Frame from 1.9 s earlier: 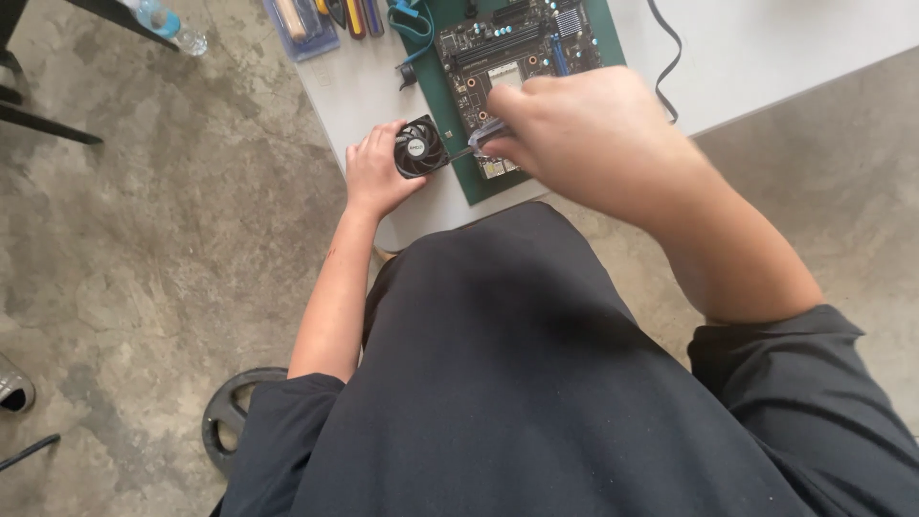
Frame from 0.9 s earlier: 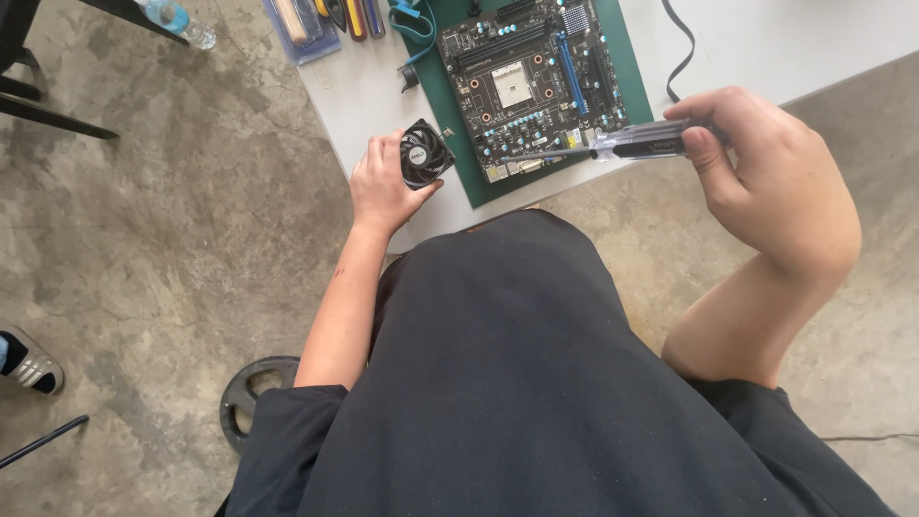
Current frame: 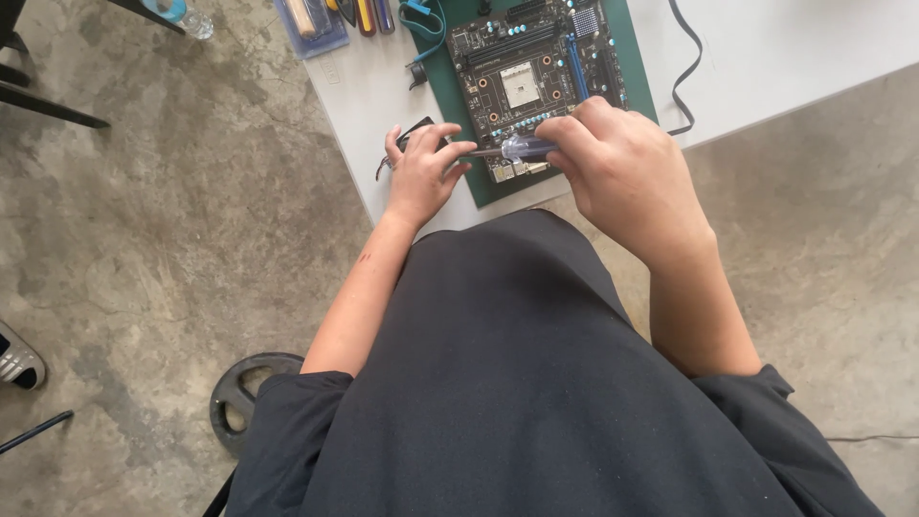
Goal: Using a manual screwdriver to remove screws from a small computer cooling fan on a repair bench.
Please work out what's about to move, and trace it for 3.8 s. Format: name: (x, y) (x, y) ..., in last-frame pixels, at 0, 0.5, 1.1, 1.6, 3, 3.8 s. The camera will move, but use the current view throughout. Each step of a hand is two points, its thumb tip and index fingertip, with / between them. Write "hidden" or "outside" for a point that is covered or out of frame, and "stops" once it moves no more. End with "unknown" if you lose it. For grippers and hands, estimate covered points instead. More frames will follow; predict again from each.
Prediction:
clear purple-handled screwdriver: (517, 148) (475, 146) (449, 133) hidden (461, 133) (471, 106)
small black cooling fan: (421, 144) (420, 139) (433, 142) (434, 172) hidden (441, 151)
left hand: (465, 163)/(472, 151) (460, 153)/(460, 156) (460, 143)/(469, 122) (467, 206)/(409, 146) (506, 147)/(456, 122) (467, 130)/(460, 82)
right hand: (560, 147)/(554, 136) (488, 152)/(482, 136) (437, 152)/(433, 104) (441, 170)/(464, 148) (444, 184)/(455, 111) (502, 111)/(484, 41)

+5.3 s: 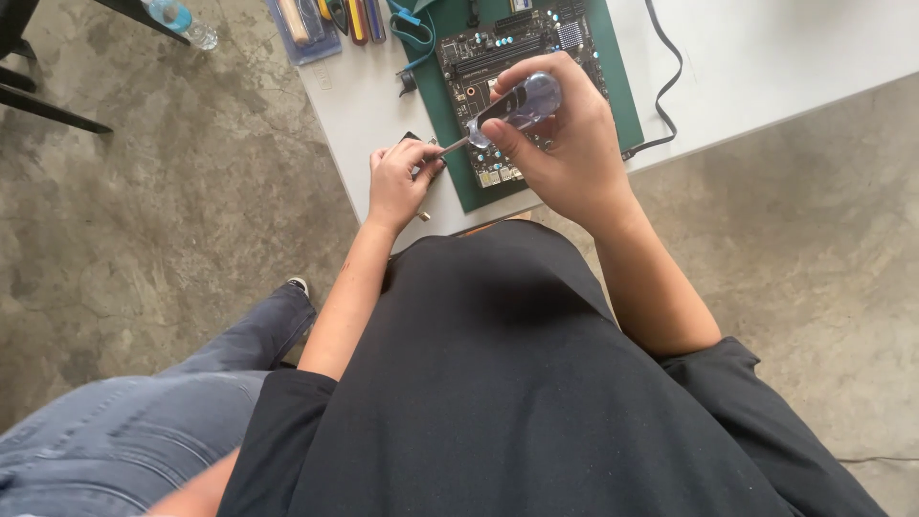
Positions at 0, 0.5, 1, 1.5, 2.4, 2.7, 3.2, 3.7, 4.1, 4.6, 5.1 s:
clear purple-handled screwdriver: (488, 125) (453, 121) (359, 134) (359, 134) (351, 146) (354, 143) (359, 137) (362, 155) (352, 149) (351, 144) hidden
small black cooling fan: (416, 155) (420, 166) (396, 184) (392, 180) (368, 190) (368, 190) (368, 190) (368, 190) (368, 190) (401, 184) (405, 185)
left hand: (442, 160)/(444, 157) (414, 159)/(412, 142) (376, 171)/(372, 159) (378, 172)/(373, 157) (346, 172)/(352, 156) (368, 161)/(372, 164) (373, 162)/(360, 154) (375, 164)/(359, 141) (381, 171)/(343, 128) (427, 204)/(387, 164) (429, 202)/(388, 169)
right hand: (481, 120)/(503, 90) (441, 128)/(456, 94) (345, 153)/(339, 118) (349, 155)/(339, 122) (328, 178)/(349, 126) (420, 154)/(356, 177) (381, 186)/(339, 148) (353, 194)/(334, 108) (330, 161)/(378, 138) (397, 143)/(381, 166) (436, 151)/(395, 168)

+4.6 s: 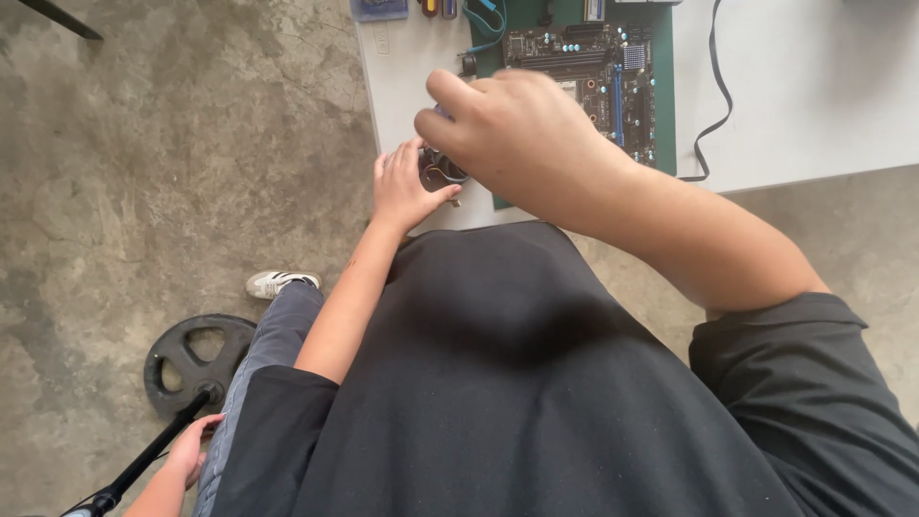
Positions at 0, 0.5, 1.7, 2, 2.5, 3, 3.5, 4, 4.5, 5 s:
clear purple-handled screwdriver: (441, 115) hidden hidden (435, 148) (618, 91) (763, 149) (778, 127) (507, 47) (444, 53) hidden
small black cooling fan: (442, 164) (445, 166) (443, 168) (439, 173) (454, 152) (448, 143) (445, 116) (450, 113) (452, 114) (443, 123)
left hand: (459, 189)/(428, 140) (462, 187)/(427, 146) (462, 187)/(424, 146) (454, 188)/(430, 153) (459, 187)/(421, 138) (447, 182)/(422, 127) (441, 158)/(424, 98) (444, 155)/(432, 94) (446, 155)/(429, 89) (450, 157)/(425, 96)
right hand: (484, 123)/(468, 144) (521, 140)/(480, 149) (538, 162)/(453, 153) (424, 146)/(464, 135) (712, 66)/(706, 78) (888, 155)/(849, 171) (910, 144)/(867, 149) (528, 44)/(537, 11) (501, 62)/(462, 58) (415, 65)/(456, 51)

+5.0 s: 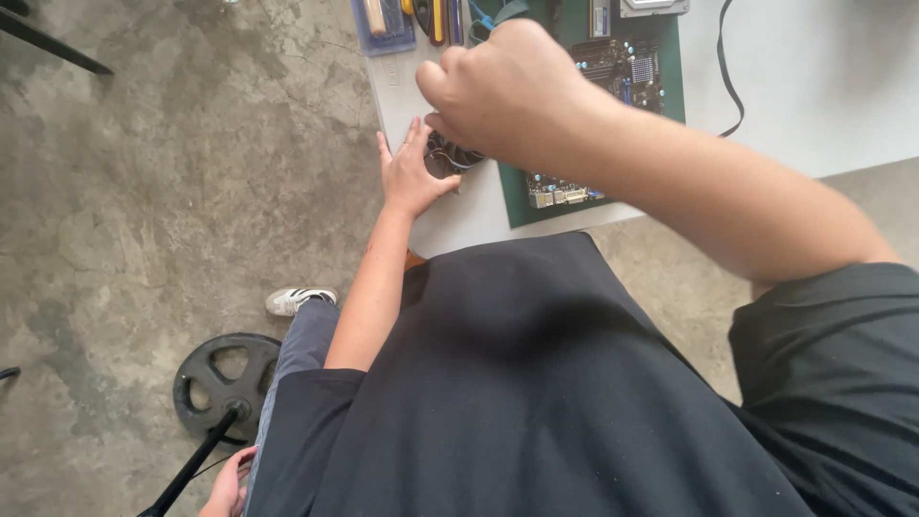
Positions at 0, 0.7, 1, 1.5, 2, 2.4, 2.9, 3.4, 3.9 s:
clear purple-handled screwdriver: hidden hidden hidden (446, 103) (702, 107) (749, 160) (739, 164) (888, 213) (918, 234)
left hand: (463, 182)/(436, 124) (459, 181)/(442, 120) (461, 182)/(440, 120) (461, 180)/(441, 118) (466, 173)/(445, 123) (465, 175)/(433, 126) (464, 180)/(436, 122) outside outside
right hand: (432, 115)/(471, 102) (512, 92)/(484, 104) (503, 85)/(479, 97) (501, 89)/(467, 83) (752, 130)/(741, 95) (791, 200)/(801, 162) (776, 208)/(809, 176) outside outside

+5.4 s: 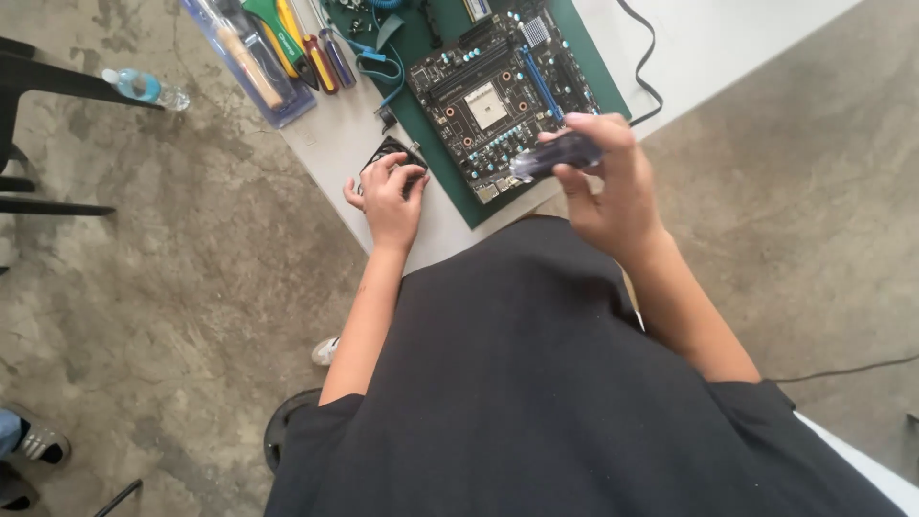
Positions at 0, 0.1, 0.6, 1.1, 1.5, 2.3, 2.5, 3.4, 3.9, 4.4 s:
clear purple-handled screwdriver: (528, 165) (507, 150) (499, 159) (482, 150) (471, 156) (411, 176) (425, 172) (407, 172) (410, 146) (409, 152)
small black cooling fan: (393, 168) (392, 165) (392, 165) (395, 161) (397, 157) (392, 162) (414, 183) (414, 183) (415, 191) (394, 171)
left hand: (426, 175)/(418, 173) (429, 171)/(420, 170) (427, 170)/(420, 169) (427, 171)/(419, 163) (427, 171)/(419, 163) (411, 181)/(406, 169) (439, 185)/(409, 151) (434, 170)/(412, 149) (453, 196)/(399, 128) (412, 191)/(374, 141)
right hand: (554, 166)/(572, 117) (533, 156)/(547, 111) (533, 171)/(543, 127) (506, 165)/(507, 121) (486, 173)/(481, 132) (407, 188)/(393, 161) (394, 190)/(410, 146) (446, 209)/(402, 161) (431, 166)/(401, 162) (393, 166)/(436, 142)

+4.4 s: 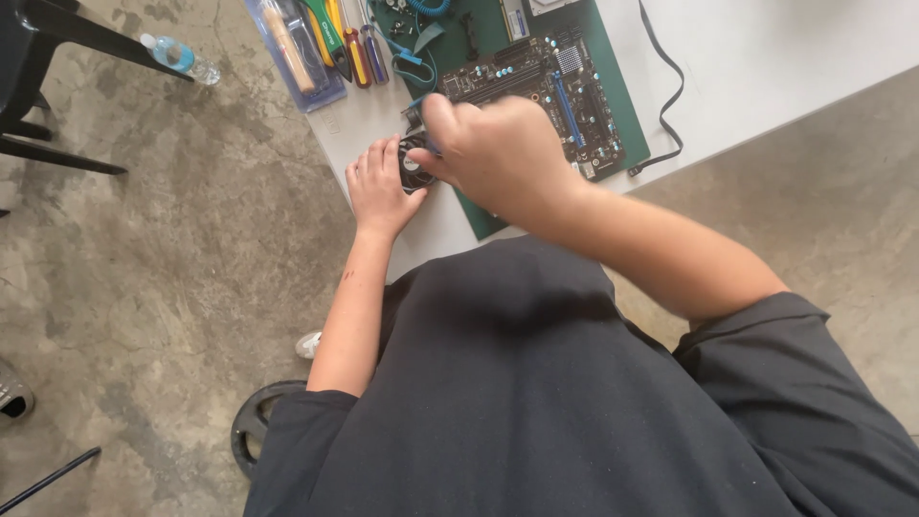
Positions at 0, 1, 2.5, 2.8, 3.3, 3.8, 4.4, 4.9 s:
clear purple-handled screwdriver: (432, 144) hidden (452, 187) (447, 189) (472, 166) (482, 195) (552, 151) (528, 172)
small black cooling fan: (414, 162) (410, 164) (418, 174) (411, 163) (412, 162) (412, 170) (409, 180) (413, 178)
left hand: (425, 190)/(396, 136) (421, 192)/(396, 138) (419, 195)/(396, 137) (419, 189)/(395, 136) (422, 194)/(391, 139) (424, 194)/(392, 138) (419, 195)/(386, 150) (421, 197)/(385, 156)
right hand: (414, 157)/(460, 138) (448, 186)/(446, 159) (454, 208)/(421, 174) (404, 211)/(424, 205) (435, 152)/(447, 166) (439, 190)/(454, 199) (602, 107)/(595, 125) (562, 136)/(564, 151)

